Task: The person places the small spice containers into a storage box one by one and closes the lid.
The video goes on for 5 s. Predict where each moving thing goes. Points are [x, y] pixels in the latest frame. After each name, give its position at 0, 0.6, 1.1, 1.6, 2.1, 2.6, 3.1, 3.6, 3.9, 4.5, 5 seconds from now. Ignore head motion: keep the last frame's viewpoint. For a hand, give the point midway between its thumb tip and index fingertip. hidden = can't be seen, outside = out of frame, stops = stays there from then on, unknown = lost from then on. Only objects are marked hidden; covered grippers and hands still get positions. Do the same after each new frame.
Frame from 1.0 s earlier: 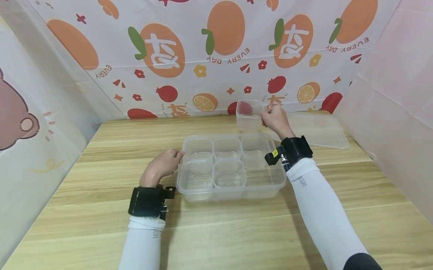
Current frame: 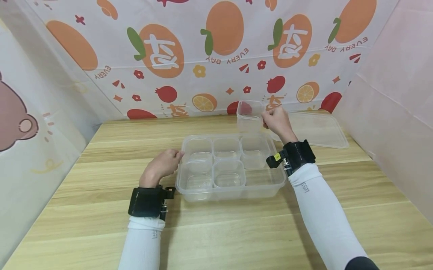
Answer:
small clear plastic spice container: [250, 118] [251, 118] [251, 120] [253, 121] [253, 123] [255, 125] [256, 125] [258, 127] [258, 128] [260, 134] [263, 138]
right hand: [253, 119] [255, 119] [255, 121] [257, 124] [258, 127] [260, 129] [262, 129] [265, 132] [264, 133] [268, 137] [272, 141]

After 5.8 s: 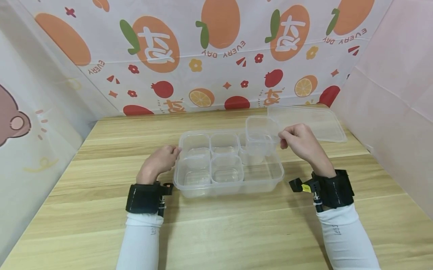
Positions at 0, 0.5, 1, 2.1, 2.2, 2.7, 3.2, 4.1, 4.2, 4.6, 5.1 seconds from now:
small clear plastic spice container: [261, 137] [262, 140] [262, 142] [262, 148] [262, 149] [262, 152] [261, 156] [261, 161] stops
right hand: [271, 140] [271, 142] [272, 145] [271, 149] [271, 150] [272, 152] [272, 154] [270, 159] [270, 159] [268, 160] [267, 161]

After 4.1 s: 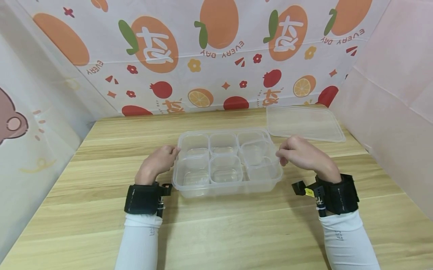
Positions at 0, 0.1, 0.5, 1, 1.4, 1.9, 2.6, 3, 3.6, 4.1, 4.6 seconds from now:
small clear plastic spice container: [260, 160] [260, 161] [259, 161] [259, 162] [258, 162] [258, 163] [257, 166] [257, 167] stops
right hand: [269, 158] [269, 159] [267, 159] [266, 161] [266, 161] [266, 162] [266, 165] [266, 168] stops

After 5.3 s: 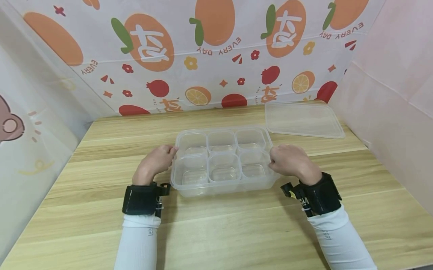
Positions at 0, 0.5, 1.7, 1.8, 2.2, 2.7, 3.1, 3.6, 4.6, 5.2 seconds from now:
translucent rectangular storage box lid: [302, 120] [302, 120] [302, 120] [302, 120] [302, 120] [302, 120] [302, 120] [303, 121] [303, 130] [308, 128]
right hand: [265, 168] [262, 155] [265, 152] [265, 152] [265, 152] [280, 138] [291, 136] [292, 142] [290, 146] [292, 130]

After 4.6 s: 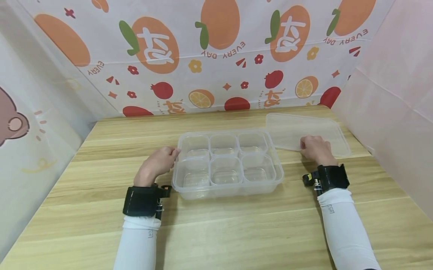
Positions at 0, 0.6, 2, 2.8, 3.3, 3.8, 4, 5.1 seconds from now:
translucent rectangular storage box lid: [306, 134] [312, 131] [318, 140] [322, 122] [323, 114] [309, 101] [285, 109] [253, 146]
left hand: [168, 153] [168, 153] [168, 154] [165, 148] [162, 138] [167, 135] [171, 135] [192, 147]
right hand: [292, 151] [295, 134] [293, 130] [316, 106] [339, 88] [316, 59] [284, 69] [244, 108]

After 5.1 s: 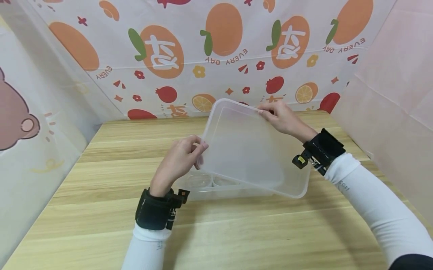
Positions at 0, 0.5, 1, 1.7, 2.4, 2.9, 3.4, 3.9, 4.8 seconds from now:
translucent rectangular storage box lid: [255, 148] [246, 143] [244, 144] [240, 142] [237, 144] [232, 151] [230, 156] [229, 158] [228, 159]
left hand: [195, 149] [185, 144] [183, 143] [180, 140] [172, 143] [170, 152] [170, 160] [169, 163] [169, 164]
right hand: [246, 112] [273, 104] [285, 139] [280, 132] [277, 131] [269, 138] [265, 143] [261, 145] [260, 145]

